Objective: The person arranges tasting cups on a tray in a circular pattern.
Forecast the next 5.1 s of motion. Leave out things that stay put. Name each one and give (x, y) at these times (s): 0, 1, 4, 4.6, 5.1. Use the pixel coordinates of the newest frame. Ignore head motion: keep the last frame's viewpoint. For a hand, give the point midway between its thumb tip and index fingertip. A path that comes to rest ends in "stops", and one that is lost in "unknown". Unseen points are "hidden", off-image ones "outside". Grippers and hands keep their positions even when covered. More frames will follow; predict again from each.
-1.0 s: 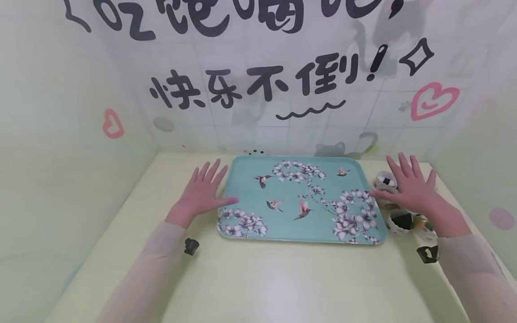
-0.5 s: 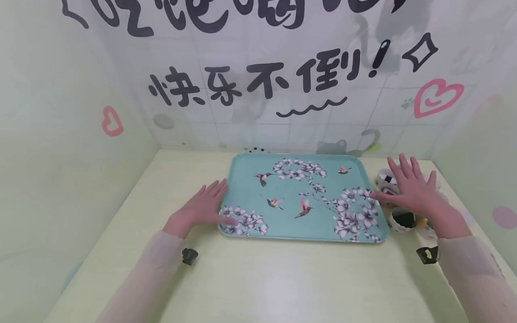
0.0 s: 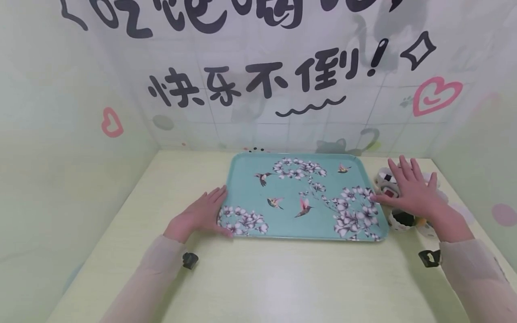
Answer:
right hand: (373, 178) (401, 185) unknown

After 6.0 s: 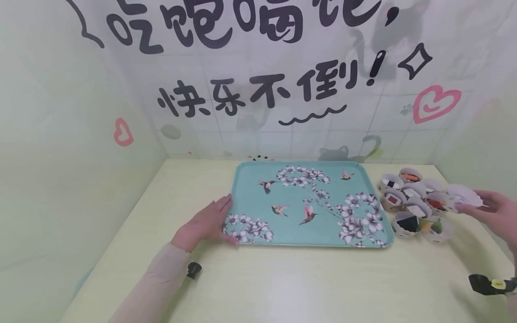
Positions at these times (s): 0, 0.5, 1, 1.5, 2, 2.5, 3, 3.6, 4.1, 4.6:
small white scalloped cup: (463, 196) (452, 193) (431, 188) (406, 181) (387, 177) (370, 171) (350, 166) (333, 161) (322, 160) (313, 163)
right hand: (452, 198) (447, 195) (425, 189) (399, 181) (379, 177) (362, 171) (343, 166) (327, 163) (316, 162) (305, 165)

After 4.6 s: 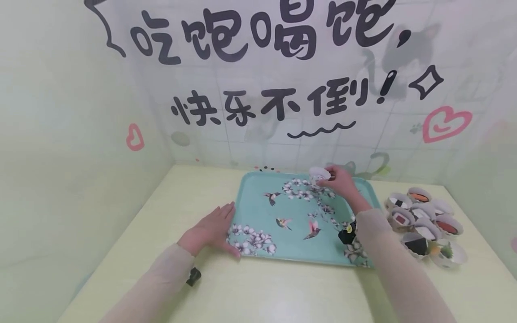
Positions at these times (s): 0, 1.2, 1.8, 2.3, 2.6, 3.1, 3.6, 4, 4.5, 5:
right hand: (312, 177) (308, 181) (314, 177) (321, 176) (325, 178) (330, 179) (333, 177) (336, 180) (342, 186) (348, 190)

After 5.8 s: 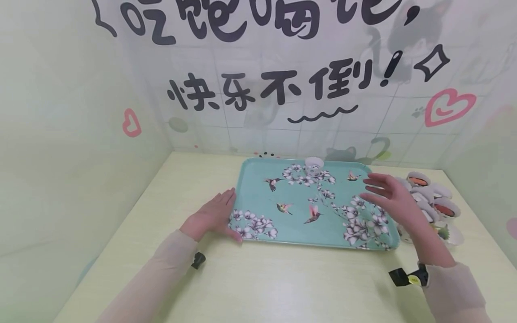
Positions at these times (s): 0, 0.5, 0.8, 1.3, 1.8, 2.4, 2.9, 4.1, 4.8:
right hand: (356, 183) (363, 188) (367, 192) (376, 196) (385, 200) (403, 207) (417, 211) (458, 219) (457, 228)

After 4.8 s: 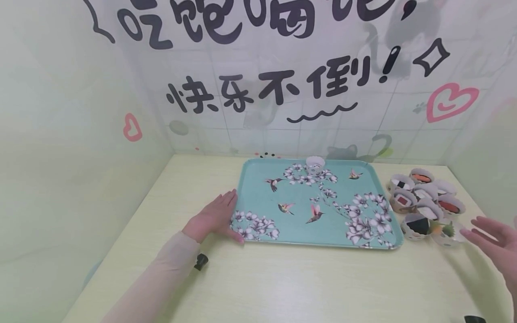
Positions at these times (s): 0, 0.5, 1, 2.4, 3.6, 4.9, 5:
white scalloped cup with green food: (451, 234) (451, 234) (451, 232) (453, 233) (471, 230) (450, 214) (448, 213)
right hand: (462, 225) (455, 226) (452, 226) (448, 228) (462, 228) (447, 212) (444, 211)

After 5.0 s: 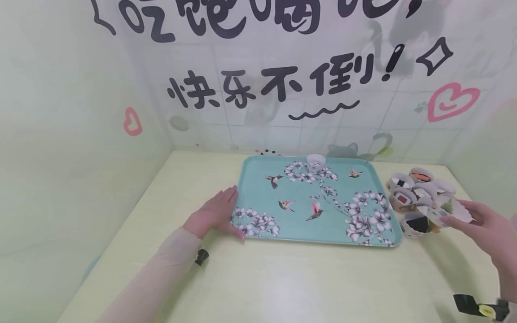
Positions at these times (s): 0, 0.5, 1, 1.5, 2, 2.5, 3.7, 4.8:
white scalloped cup with green food: (450, 212) (442, 210) (432, 205) (420, 200) (410, 195) (399, 189) (378, 180) (363, 173)
right hand: (443, 210) (433, 207) (425, 204) (410, 199) (401, 195) (390, 189) (368, 178) (355, 172)

